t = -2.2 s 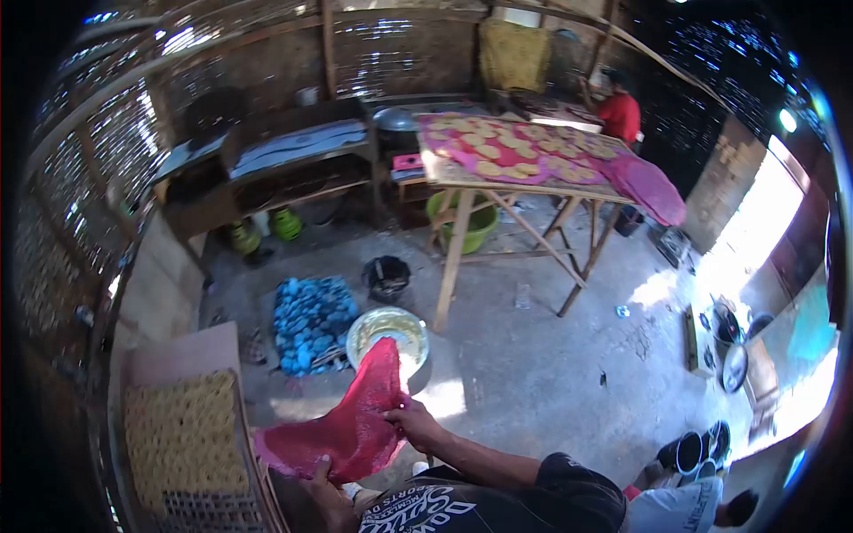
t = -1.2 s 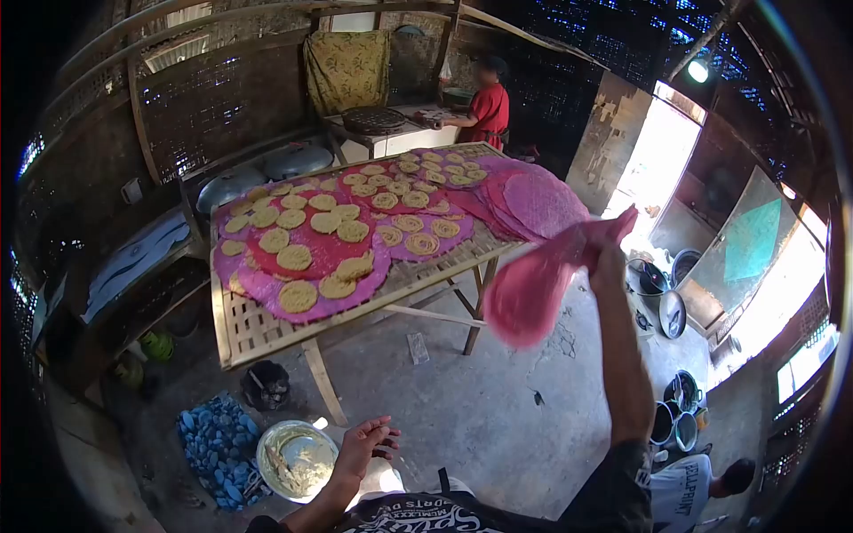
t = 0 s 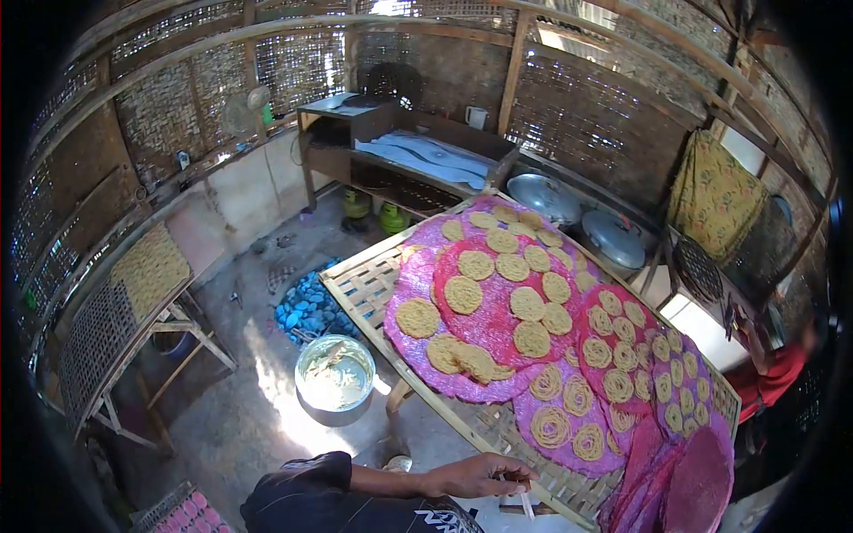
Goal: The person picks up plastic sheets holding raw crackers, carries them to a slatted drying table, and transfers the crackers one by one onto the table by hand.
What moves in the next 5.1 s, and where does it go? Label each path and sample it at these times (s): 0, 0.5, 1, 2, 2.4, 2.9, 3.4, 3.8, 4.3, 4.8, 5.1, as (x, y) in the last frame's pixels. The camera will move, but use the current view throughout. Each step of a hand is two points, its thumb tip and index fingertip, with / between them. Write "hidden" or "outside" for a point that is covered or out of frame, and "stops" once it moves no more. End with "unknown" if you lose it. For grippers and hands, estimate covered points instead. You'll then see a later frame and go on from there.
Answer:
purple mesh sheet with crackers: (681, 386) (681, 386) (681, 386) (681, 386) (689, 373) (671, 384) (671, 384) (629, 344) (631, 345) (637, 337) (642, 329)
red mesh sheet with crackers: (616, 349) (616, 349) (616, 349) (616, 349) (616, 349) (616, 349) (616, 349) (616, 349) (623, 359) (630, 370) (645, 357)

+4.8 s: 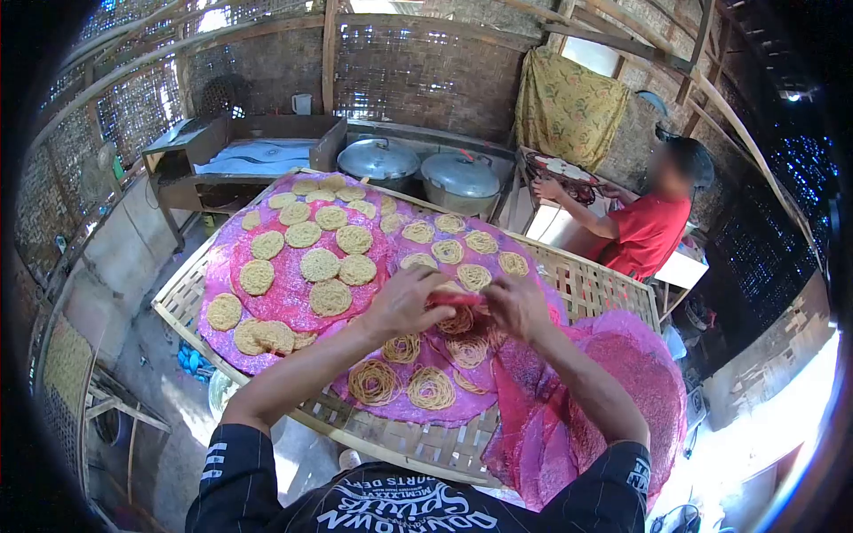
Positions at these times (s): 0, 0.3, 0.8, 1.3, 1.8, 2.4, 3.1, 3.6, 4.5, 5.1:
purple mesh sheet with crackers: (460, 261) (463, 251) (496, 244) (481, 260) (476, 263) (531, 177) (85, 363) hidden hidden hidden
red mesh sheet with crackers: (453, 298) (464, 279) (500, 256) (499, 280) (499, 288) (531, 206) hidden hidden hidden hidden
left hand: (443, 303)/(446, 273) (456, 275)/(458, 262) (477, 232)/(486, 224) (458, 264)/(476, 253) (454, 277)/(474, 265) (472, 186)/(494, 171) (92, 441)/(77, 419) unknown
right hand: (490, 309)/(487, 294) (495, 297)/(495, 278) (514, 252)/(487, 238) (546, 245)/(516, 223) (541, 247)/(510, 227) (575, 166)/(544, 144) (145, 261)/(137, 263) (66, 411)/(72, 427) unknown

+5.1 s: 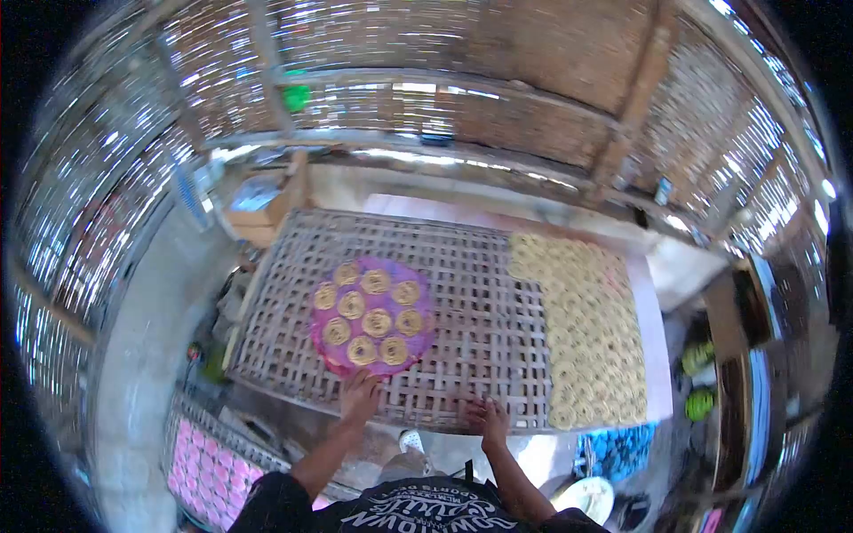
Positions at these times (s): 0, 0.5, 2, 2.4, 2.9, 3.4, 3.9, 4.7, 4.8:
purple mesh sheet with crackers: (373, 317) (466, 404) hidden hidden hidden hidden hidden hidden hidden
left hand: (378, 389)/(378, 378) (552, 487)/(562, 482) unknown
right hand: (489, 400)/(483, 397) (609, 503)/(605, 492) unknown

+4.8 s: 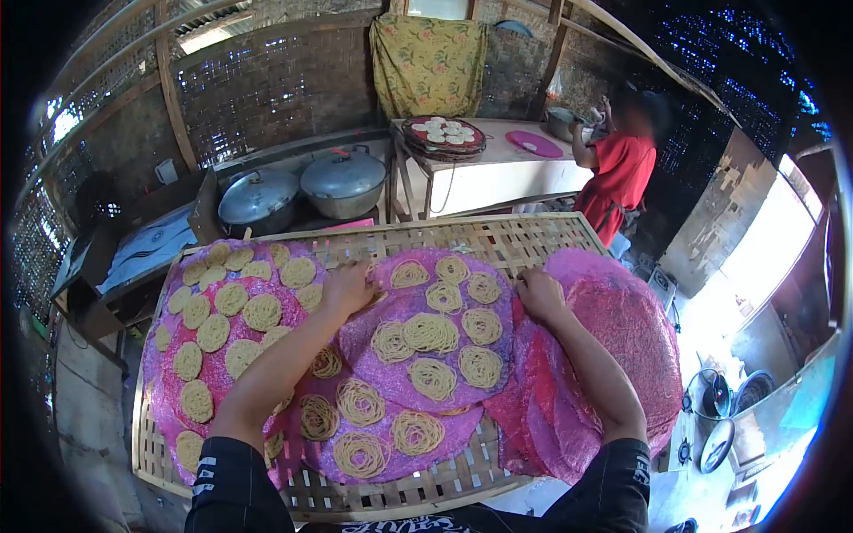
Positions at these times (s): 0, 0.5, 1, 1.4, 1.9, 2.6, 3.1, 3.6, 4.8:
purple mesh sheet with coiled crackers: (429, 326) (433, 326) (430, 327) (429, 327) (430, 325) (427, 322) (366, 251) (388, 401) (385, 396)
raw coiled cracker: (482, 288) (483, 288) (483, 287) (482, 287) (485, 276) (479, 270) (441, 167) (407, 334) (408, 323)
raw coiled cracker: (452, 269) (451, 269) (451, 270) (450, 270) (450, 259) (446, 260) (391, 151) (360, 332) (365, 324)
raw coiled cracker: (409, 274) (410, 276) (408, 276) (409, 274) (408, 272) (408, 263) (327, 162) (326, 360) (325, 355)
raw coiled cracker: (444, 297) (443, 296) (443, 296) (444, 296) (445, 294) (441, 291) (380, 197) (377, 366) (376, 358)
left hand: (379, 287)/(367, 271) (386, 287)/(373, 280) (369, 278)/(364, 273) (377, 280)/(371, 274) (377, 276)/(369, 260) (367, 269)/(362, 261) (265, 192)/(253, 201) (302, 411)/(275, 390) (375, 500)/(337, 494)
right hand: (516, 281)/(522, 280) (502, 282)/(509, 278) (493, 280)/(500, 280) (486, 278)/(492, 284) (487, 265)/(493, 275) (494, 271)/(492, 271) (464, 177)/(453, 172) (436, 313)/(435, 310) (423, 328)/(423, 319)

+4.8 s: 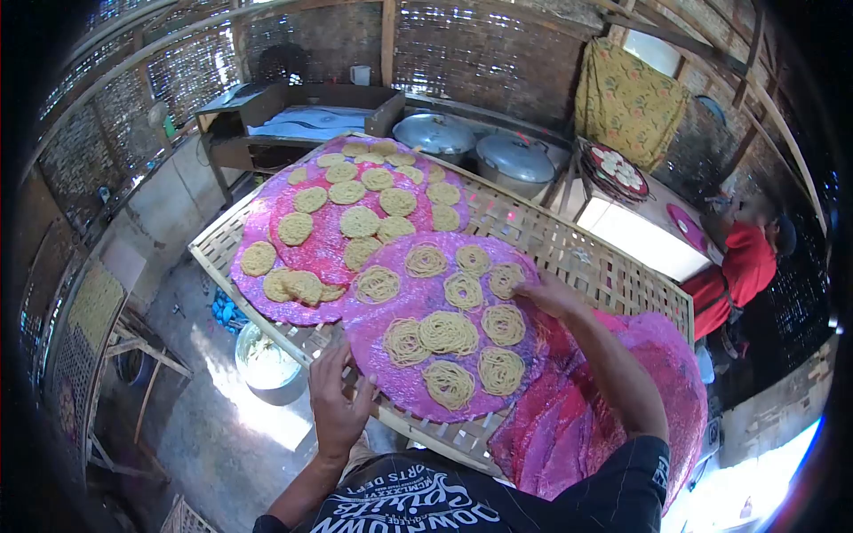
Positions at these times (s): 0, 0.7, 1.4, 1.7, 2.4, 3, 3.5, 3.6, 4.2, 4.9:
purple mesh sheet with coiled crackers: (446, 325) (451, 319) (481, 327) (506, 355) (166, 398) (88, 407) hidden hidden (74, 420) (74, 420)
raw coiled cracker: (507, 280) (512, 261) (532, 298) (540, 323) (143, 375) (68, 375) hidden hidden (61, 397) (63, 365)
raw coiled cracker: (473, 259) (475, 251) (503, 273) (499, 292) (142, 352) (68, 382) hidden hidden (63, 399) (63, 399)
raw coiled cracker: (425, 261) (428, 262) (453, 269) (431, 306) (116, 377) (70, 404) hidden hidden (61, 412) (61, 412)
raw coiled cracker: (462, 290) (464, 284) (488, 304) (484, 339) (141, 396) (71, 403) hidden hidden (64, 410) (64, 410)
left hand: (374, 380)/(351, 349) (393, 379)/(432, 357) (393, 325)/(396, 324) (410, 364)/(420, 356) (107, 429)/(116, 420) (67, 438)/(71, 437) unknown
right hand: (516, 290)/(520, 286) (520, 267)/(512, 266) (539, 283)/(536, 285) (559, 297)/(551, 287) (168, 354)/(168, 344) (68, 366)/(70, 368) unknown

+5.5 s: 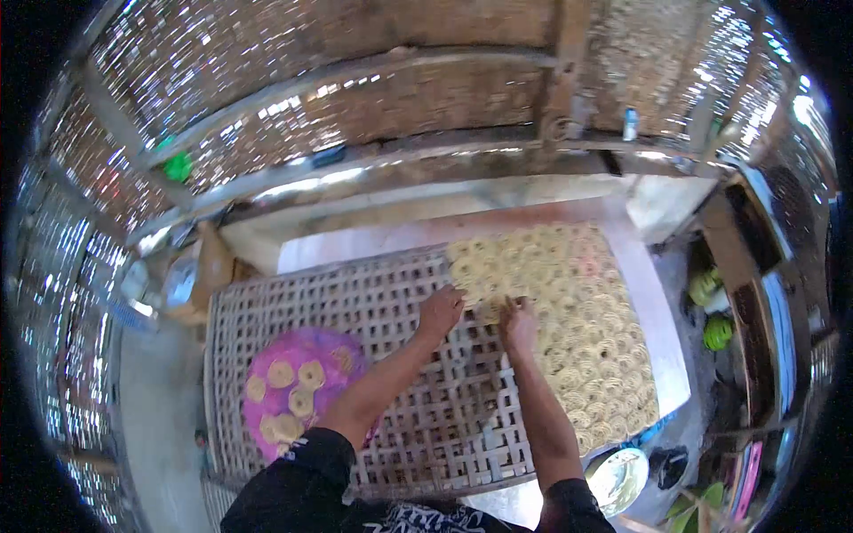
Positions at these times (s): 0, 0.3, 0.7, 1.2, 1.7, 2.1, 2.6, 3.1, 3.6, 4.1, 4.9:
raw coiled cracker: (488, 310) (464, 301) stops
raw coiled cracker: (311, 374) (312, 374) (310, 369) (359, 318) (435, 257) stops
raw coiled cracker: (280, 374) (280, 374) (280, 374) (280, 374) (280, 374) (280, 374) (272, 371) (353, 311) (433, 270) (414, 273) (414, 273)
raw coiled cracker: (301, 401) (301, 401) (301, 401) (301, 401) (301, 401) (301, 401) (301, 401) (301, 401) (300, 400) (300, 399) (373, 335)
left hand: (461, 306)/(462, 297) (321, 383)/(318, 373) (302, 392)/(297, 377) (345, 320)/(345, 312) (428, 250)/(426, 247) (336, 308)/(336, 296) (272, 386)/(268, 372) (342, 310)/(342, 306) (425, 273)/(416, 263) (283, 407)/(284, 392) (352, 337)/(353, 325)
right hand: (503, 311)/(506, 301) (358, 389)/(352, 379) (316, 386)/(310, 374) (362, 315)/(367, 312) (442, 250)/(447, 241) (378, 308)/(380, 297) (281, 384)/(273, 370) (357, 306)/(366, 301) (445, 268)/(452, 258) (312, 414)/(306, 402) (374, 333)/(377, 328)

